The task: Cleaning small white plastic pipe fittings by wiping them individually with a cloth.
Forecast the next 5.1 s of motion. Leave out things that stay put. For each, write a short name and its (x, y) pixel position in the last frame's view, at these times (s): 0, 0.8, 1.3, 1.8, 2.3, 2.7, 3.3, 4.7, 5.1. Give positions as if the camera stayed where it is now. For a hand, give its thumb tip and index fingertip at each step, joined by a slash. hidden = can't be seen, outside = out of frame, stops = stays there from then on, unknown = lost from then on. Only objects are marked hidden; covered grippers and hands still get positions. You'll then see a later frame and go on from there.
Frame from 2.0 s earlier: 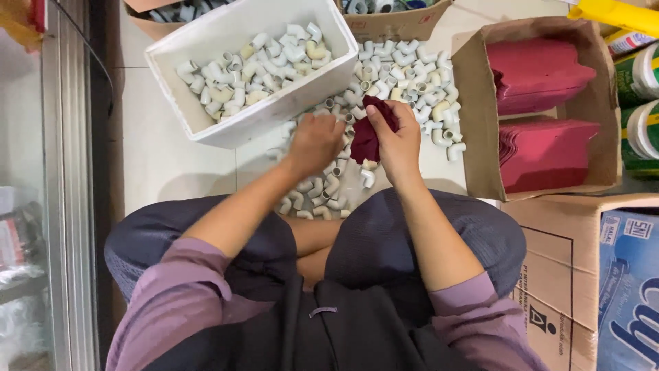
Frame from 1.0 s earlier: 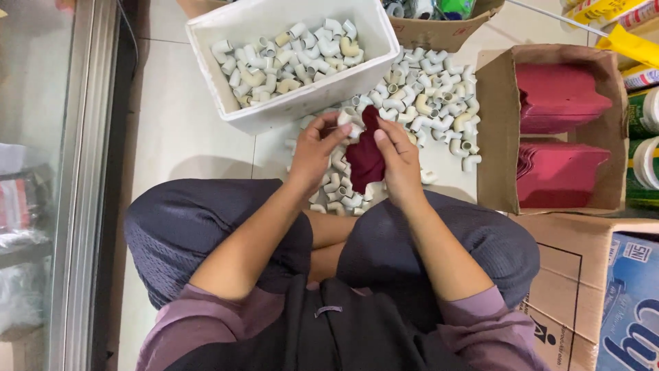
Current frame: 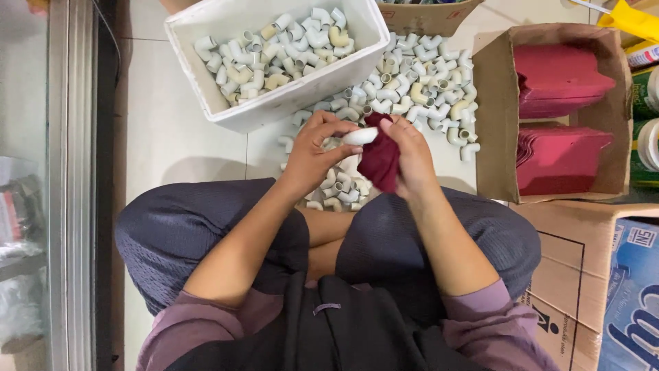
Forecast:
maroon cloth: (379, 158) (372, 150) (389, 140) (386, 131) (345, 126) (347, 121) (368, 137) (392, 131) (382, 133)
white plastic elbow fitting: (360, 136) (355, 131) (294, 76) hidden hidden hidden hidden hidden hidden
left hand: (362, 151)/(356, 130) (358, 142)/(353, 130) (277, 82)/(313, 84) (304, 159)/(304, 145) (343, 136)/(340, 133) (347, 142)/(344, 139) (343, 130)/(348, 122) (279, 86)/(302, 84) (307, 160)/(305, 156)
right hand: (387, 123)/(381, 124) (371, 131)/(378, 130) (408, 106)/(388, 111) (388, 116)/(392, 107) (341, 139)/(341, 127) (346, 135)/(347, 121) (351, 136)/(362, 119) (386, 122)/(403, 106) (373, 123)/(381, 111)

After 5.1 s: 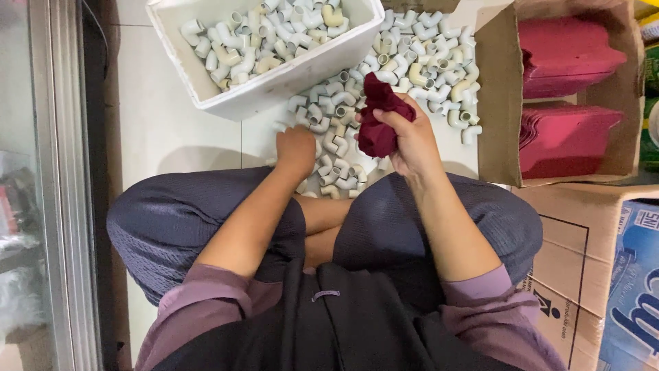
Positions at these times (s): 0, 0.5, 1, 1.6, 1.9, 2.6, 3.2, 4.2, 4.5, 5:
maroon cloth: (380, 118) (364, 111) (355, 150) (357, 142) (356, 112) (366, 160) (360, 119) (368, 121) (369, 122) (397, 117)
white plastic elbow fitting: hidden (330, 112) (349, 116) (349, 113) (336, 120) (343, 132) hidden hidden hidden hidden
left hand: (306, 148)/(304, 144) (338, 120)/(327, 116) (353, 128)/(346, 109) (340, 111)/(342, 102) (328, 111)/(337, 110) (340, 113)/(345, 141) (351, 116)/(345, 113) (347, 110)/(344, 104) (345, 112)/(353, 101) (318, 161)/(323, 144)
right hand: (370, 108)/(378, 95) (348, 116)/(368, 98) (360, 123)/(355, 115) (371, 116)/(357, 103) (343, 130)/(343, 100) (357, 127)/(355, 124) (368, 132)/(369, 87) (388, 111)/(376, 98) (354, 124)/(364, 91) (415, 84)/(392, 100)

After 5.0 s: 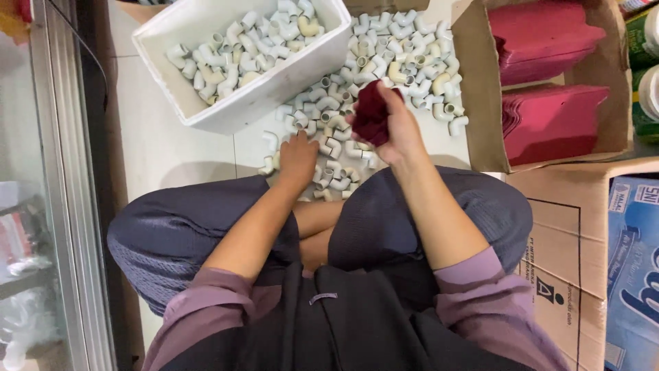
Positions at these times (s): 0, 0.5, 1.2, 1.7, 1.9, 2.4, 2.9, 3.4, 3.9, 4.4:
maroon cloth: (372, 113) (334, 115) (319, 112) (334, 138) (341, 138) (336, 131) (326, 150) (339, 117) (332, 114) (341, 117)
white plastic elbow fitting: hidden hidden (304, 126) (320, 110) (324, 108) (330, 114) (331, 136) (243, 36) hidden hidden
left hand: (308, 165)/(312, 148) (312, 115)/(324, 115) (302, 109)/(311, 110) (320, 115)/(314, 104) (322, 116)/(318, 98) (323, 127)/(327, 115) (323, 147)/(321, 128) (232, 70)/(242, 58) (302, 108)/(301, 93) (321, 123)/(327, 107)
right hand: (385, 80)/(366, 97) (309, 136)/(316, 93) (306, 131)/(301, 105) (317, 134)/(330, 111) (347, 110)/(339, 112) (323, 127)/(325, 103) (318, 163)/(321, 138) (348, 109)/(345, 101) (346, 123)/(356, 76) (362, 112)/(355, 65)

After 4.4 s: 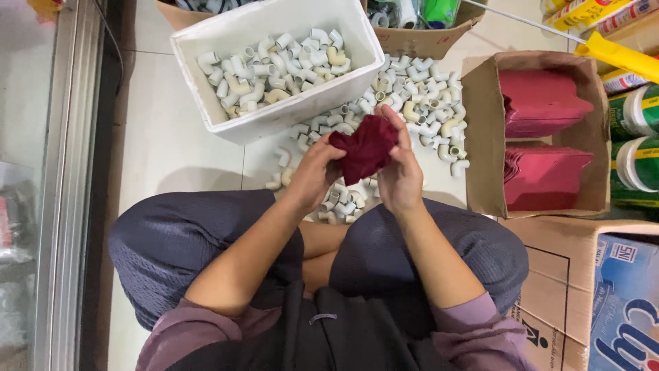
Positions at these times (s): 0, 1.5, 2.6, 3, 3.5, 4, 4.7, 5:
maroon cloth: (364, 148) (390, 140) (358, 150) (364, 173) (363, 146) (364, 161) (434, 135) (421, 139)
white plastic elbow fitting: hidden hidden (339, 143) (344, 141) (340, 138) (342, 162) hidden hidden
white plastic elbow fitting: (414, 182) (414, 182) (414, 182) (414, 182) (414, 182) (414, 182) (414, 182) (401, 176)
left hand: (343, 151)/(349, 137) (333, 171)/(323, 166) (345, 156)/(336, 138) (345, 151)/(337, 135) (335, 146)/(352, 150) (339, 149)/(349, 180) (262, 72)/(285, 81) (408, 189)/(405, 188)
right hand: (388, 148)/(385, 106) (382, 132)/(387, 109) (355, 148)/(354, 131) (362, 148)/(356, 145) (351, 151)/(352, 132) (354, 165)/(358, 131) (440, 129)/(424, 113) (422, 125)/(418, 125)

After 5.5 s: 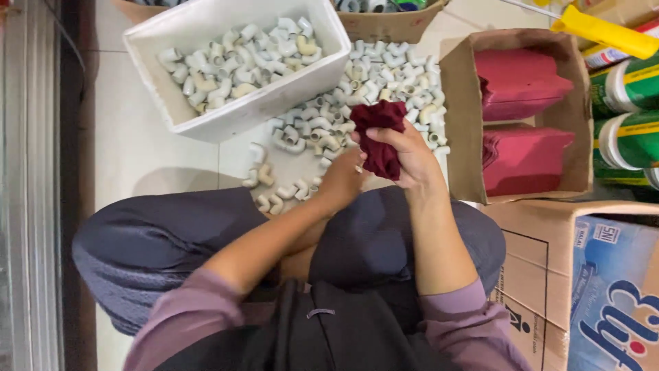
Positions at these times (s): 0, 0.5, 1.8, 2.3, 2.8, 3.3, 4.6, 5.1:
maroon cloth: (379, 136) (320, 145) (341, 175) (354, 153) (339, 161) (317, 152) (373, 137) (361, 136)
white plastic elbow fitting: (361, 162) hidden (310, 152) (316, 159) (213, 67) hidden hidden hidden
left hand: (371, 169)/(362, 161) (311, 143)/(321, 141) (319, 155)/(325, 152) (331, 169)/(320, 147) (219, 89)/(237, 79) (318, 150)/(308, 131) (297, 184)/(298, 177) (311, 165)/(305, 159)
right hand: (368, 129)/(371, 114) (320, 141)/(311, 123) (326, 169)/(334, 148) (340, 142)/(341, 128) (361, 128)/(329, 127) (312, 165)/(334, 118) (385, 111)/(367, 114) (347, 131)/(359, 113)

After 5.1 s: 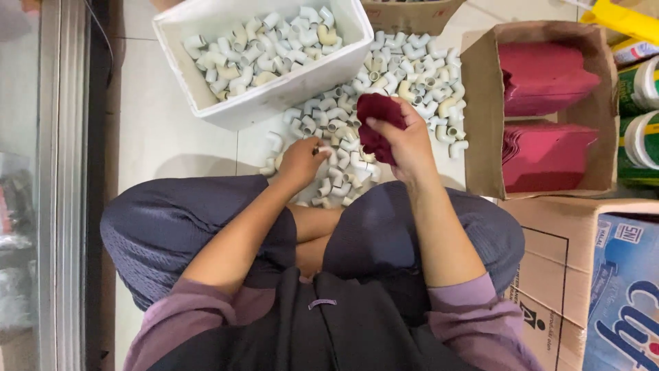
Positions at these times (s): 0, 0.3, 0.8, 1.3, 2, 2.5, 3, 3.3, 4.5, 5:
maroon cloth: (379, 125) (327, 122) (343, 138) (352, 141) (362, 143) (343, 126) (389, 125) (388, 127) (348, 113) (357, 145)
white plastic elbow fitting: (323, 151) (325, 144) (329, 126) (331, 127) (336, 127) hidden hidden hidden hidden hidden
white plastic elbow fitting: (268, 167) (268, 167) (268, 167) (268, 167) hidden hidden hidden hidden (329, 132) (333, 135)
left hand: (327, 155)/(321, 149) (337, 138)/(330, 125) (336, 130)/(330, 117) (336, 129)/(336, 121) (331, 123)/(338, 114) (323, 124)/(325, 112) (284, 133)/(283, 143) (277, 173)/(271, 173) (330, 144)/(317, 138) (343, 143)/(337, 128)
right hand: (365, 120)/(378, 102) (331, 129)/(330, 115) (348, 121)/(345, 107) (334, 136)/(347, 124) (348, 137)/(352, 126) (340, 137)/(334, 130) (393, 105)/(388, 97) (395, 104)/(389, 97) (346, 129)/(344, 117) (340, 140)/(347, 122)

